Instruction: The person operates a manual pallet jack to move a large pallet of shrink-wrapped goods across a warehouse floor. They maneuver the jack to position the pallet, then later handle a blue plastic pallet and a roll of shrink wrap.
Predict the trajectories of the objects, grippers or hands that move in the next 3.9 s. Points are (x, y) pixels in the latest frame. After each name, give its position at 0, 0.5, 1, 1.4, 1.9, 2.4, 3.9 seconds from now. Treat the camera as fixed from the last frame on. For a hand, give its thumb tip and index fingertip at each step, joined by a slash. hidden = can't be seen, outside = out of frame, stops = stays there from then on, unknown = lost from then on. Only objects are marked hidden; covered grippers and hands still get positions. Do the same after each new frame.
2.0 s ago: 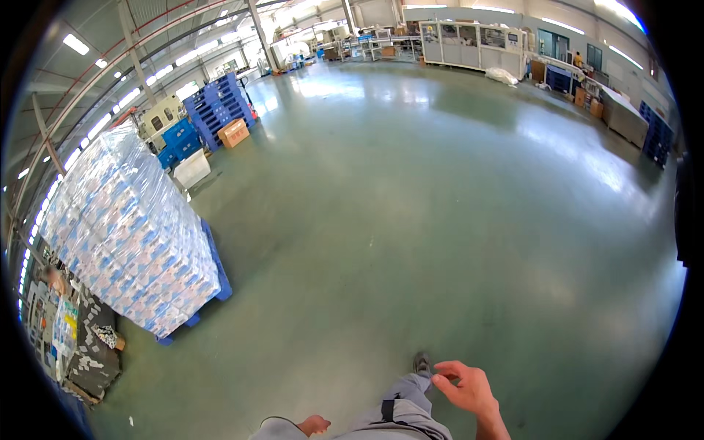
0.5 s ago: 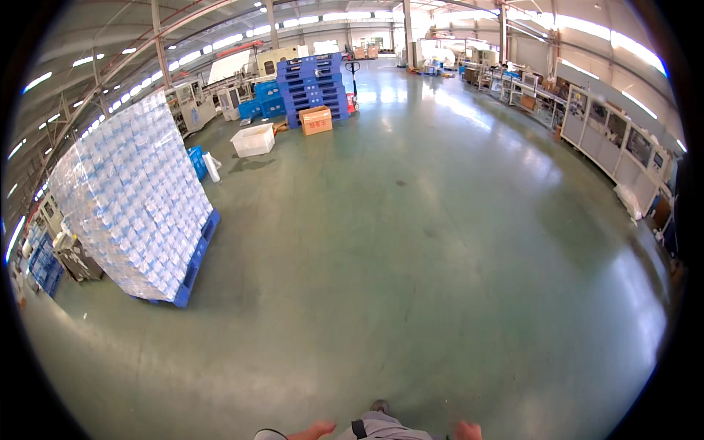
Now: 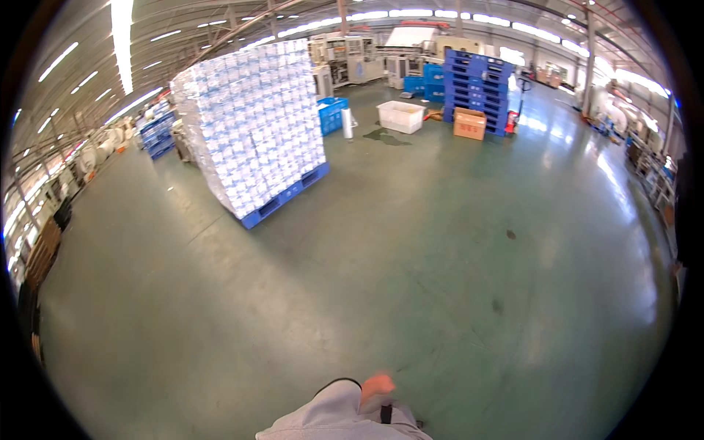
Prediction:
left hand: (395, 389)/(390, 388) (435, 379)/(429, 387) (540, 263)/(535, 266) (544, 269)/(540, 273) (564, 203)/(562, 206) (571, 196)/(568, 198) (556, 145)/(555, 146)
right hand: outside (572, 337)/(564, 341) (564, 349)/(561, 353) (601, 260)/(599, 263) (596, 250)/(594, 252) (604, 205)/(603, 209) (580, 152)/(579, 154)

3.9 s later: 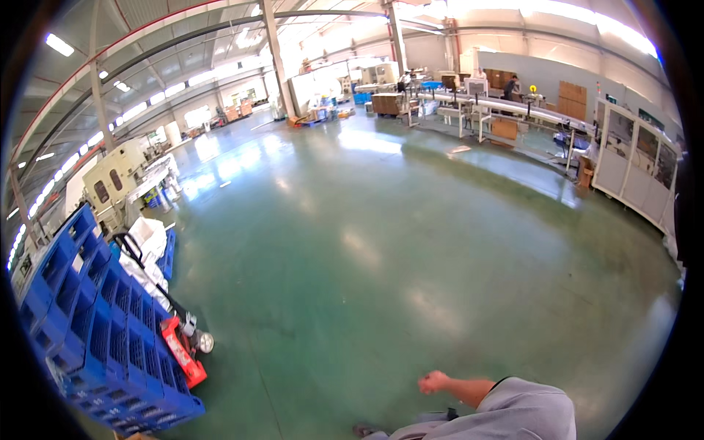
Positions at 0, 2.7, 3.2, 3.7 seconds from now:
right hand: (419, 385)/(424, 390) (282, 290)/(281, 296) (272, 281)/(274, 288) (313, 280)/(312, 285)

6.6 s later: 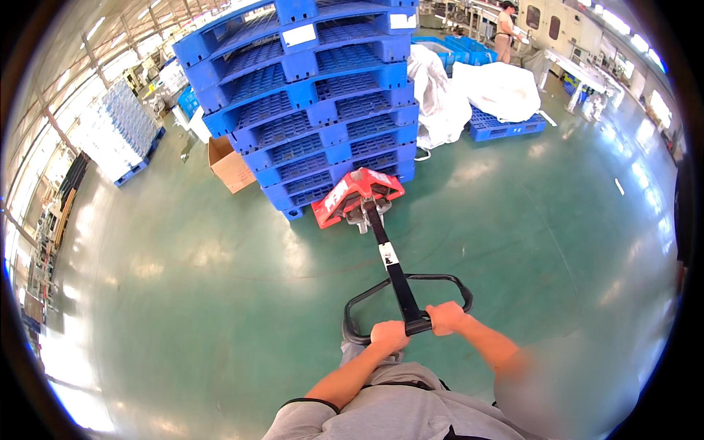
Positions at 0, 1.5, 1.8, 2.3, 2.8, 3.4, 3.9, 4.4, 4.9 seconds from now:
red manual pallet jack with black handle: (361, 196) (333, 288) (325, 332) (305, 388) (266, 413) (219, 375) (218, 383) (139, 392) (87, 334)
left hand: (405, 336)/(400, 334) (375, 406)/(375, 402) (362, 418)/(357, 414) outside outside outside outside outside (131, 427)/(136, 428)
right hand: (436, 325)/(435, 315) (410, 408)/(414, 391) (402, 425)/(404, 414) outside outside (212, 429)/(218, 434) outside (114, 421)/(114, 425) (66, 312)/(67, 316)

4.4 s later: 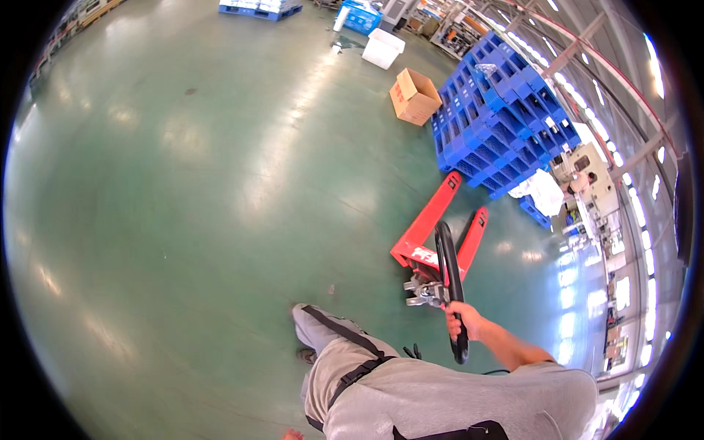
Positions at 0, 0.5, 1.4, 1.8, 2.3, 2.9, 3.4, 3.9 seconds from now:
red manual pallet jack with black handle: (431, 264) (386, 115) (207, 78) (173, 60) (152, 36) (144, 13) (135, 17) (125, 12)
left hand: (287, 423)/(291, 421) (216, 324)/(221, 326) (98, 185)/(101, 192) (112, 197)/(116, 204) (74, 130)/(75, 136) (87, 105)/(88, 108) (81, 72)/(80, 76) (89, 58)/(88, 59)
right hand: (446, 309)/(455, 315) (354, 86)/(360, 94) (209, 61)/(208, 67) (174, 50)/(170, 58) (149, 39)/(146, 45) (133, 27)/(132, 31) (130, 23)/(129, 25) (126, 13)/(126, 15)

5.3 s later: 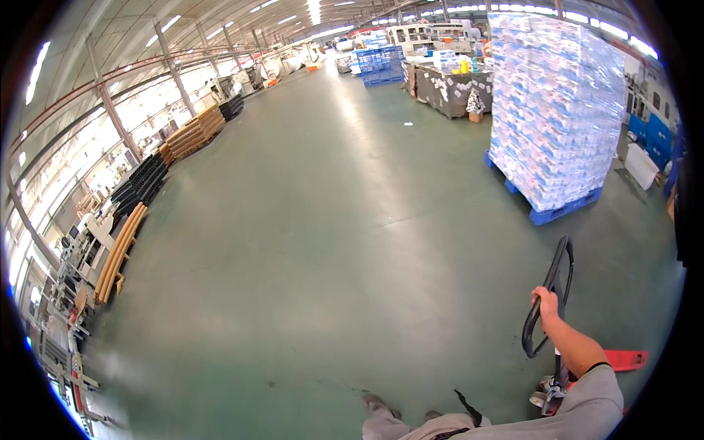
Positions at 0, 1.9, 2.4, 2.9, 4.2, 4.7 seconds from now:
red manual pallet jack with black handle: (567, 368) hidden hidden (351, 114) (297, 96) (282, 75)
left hand: outside (264, 211)/(264, 217) (268, 196)/(269, 202) (254, 179)/(254, 182) (290, 116)/(290, 119) (285, 83)/(287, 85)

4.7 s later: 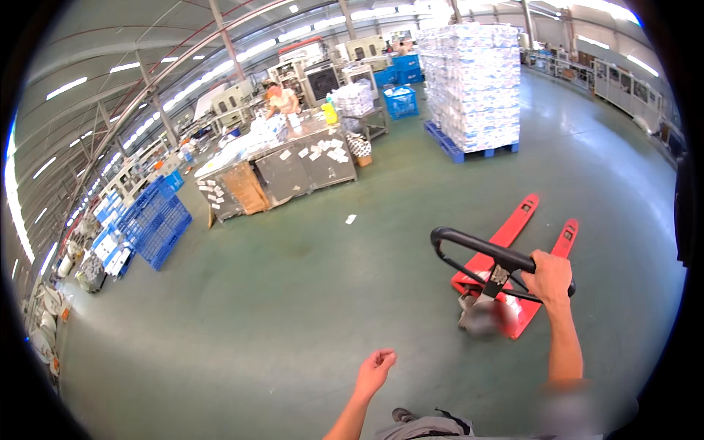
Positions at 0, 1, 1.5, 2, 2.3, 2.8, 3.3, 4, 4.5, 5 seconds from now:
red manual pallet jack with black handle: (495, 295) (474, 371) (445, 354) (461, 367) (463, 378) (518, 398) (570, 390) (585, 327) (592, 274) (595, 225)
left hand: (393, 356)/(391, 354) (404, 405)/(389, 407) (415, 399)/(403, 394) (460, 346)/(449, 344) (476, 344)/(467, 340) (536, 345)/(524, 345) (586, 350)/(576, 353) (609, 344)/(607, 340) (609, 285)/(606, 280) (578, 225)/(576, 223)
right hand: (527, 271)/(536, 264) (535, 405)/(542, 414) outside outside outside outside unknown

